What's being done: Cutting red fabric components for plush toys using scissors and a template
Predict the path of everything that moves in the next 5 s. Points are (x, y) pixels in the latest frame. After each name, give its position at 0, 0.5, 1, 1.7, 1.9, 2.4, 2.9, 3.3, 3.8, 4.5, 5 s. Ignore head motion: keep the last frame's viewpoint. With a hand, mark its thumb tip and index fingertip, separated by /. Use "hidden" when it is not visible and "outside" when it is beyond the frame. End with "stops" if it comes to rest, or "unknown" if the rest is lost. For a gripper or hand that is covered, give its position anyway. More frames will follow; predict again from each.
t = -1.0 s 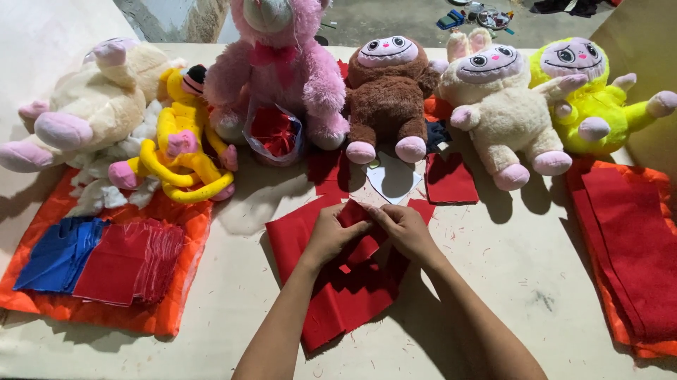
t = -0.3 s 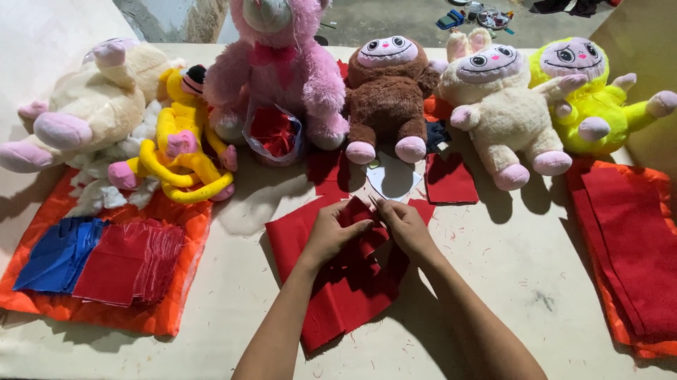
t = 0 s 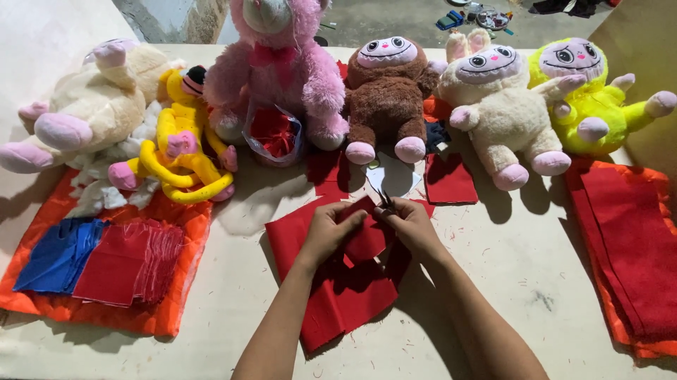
small red fabric square: (364, 231) (360, 235) (380, 220) (443, 179) stops
black thread snips: (385, 202) (382, 212) (402, 194) (466, 174) (470, 175) (466, 176) (463, 177) (453, 186) (441, 190) (478, 198) (461, 196)
left hand: (371, 214)/(369, 210) (341, 200)/(342, 225) (368, 221)/(359, 227) (350, 195)/(364, 209) (351, 196)/(365, 211) stops
right hand: (374, 209)/(372, 210) (376, 228)/(374, 221) (387, 201)/(390, 192) (462, 169)/(468, 166) (468, 172)/(472, 170) (466, 179)/(470, 174) (463, 184)/(474, 178) (455, 196)/(467, 189) (425, 195)/(456, 195) (480, 198)/(480, 191) (439, 189)/(478, 176)

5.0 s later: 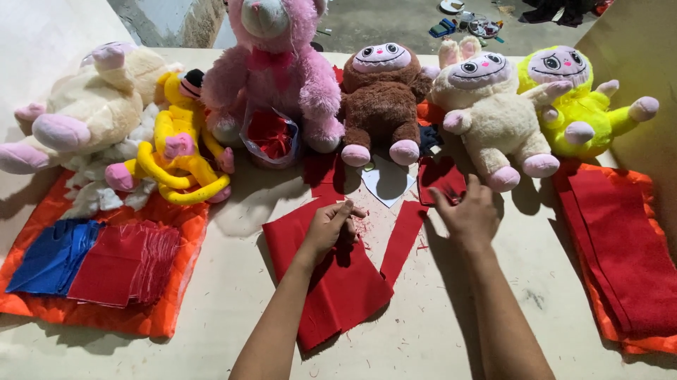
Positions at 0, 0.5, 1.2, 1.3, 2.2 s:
black thread snips: (454, 197) (436, 192) (409, 207) (407, 206) (489, 193)
left hand: (351, 200)/(361, 213) (351, 201)/(362, 214) (355, 205)/(362, 217) (357, 206)/(364, 217) (342, 214)/(334, 199)
right hand: (433, 190)/(470, 178) (419, 194)/(456, 177) (406, 216)/(402, 196) (406, 214)/(401, 197) (462, 204)/(462, 197)

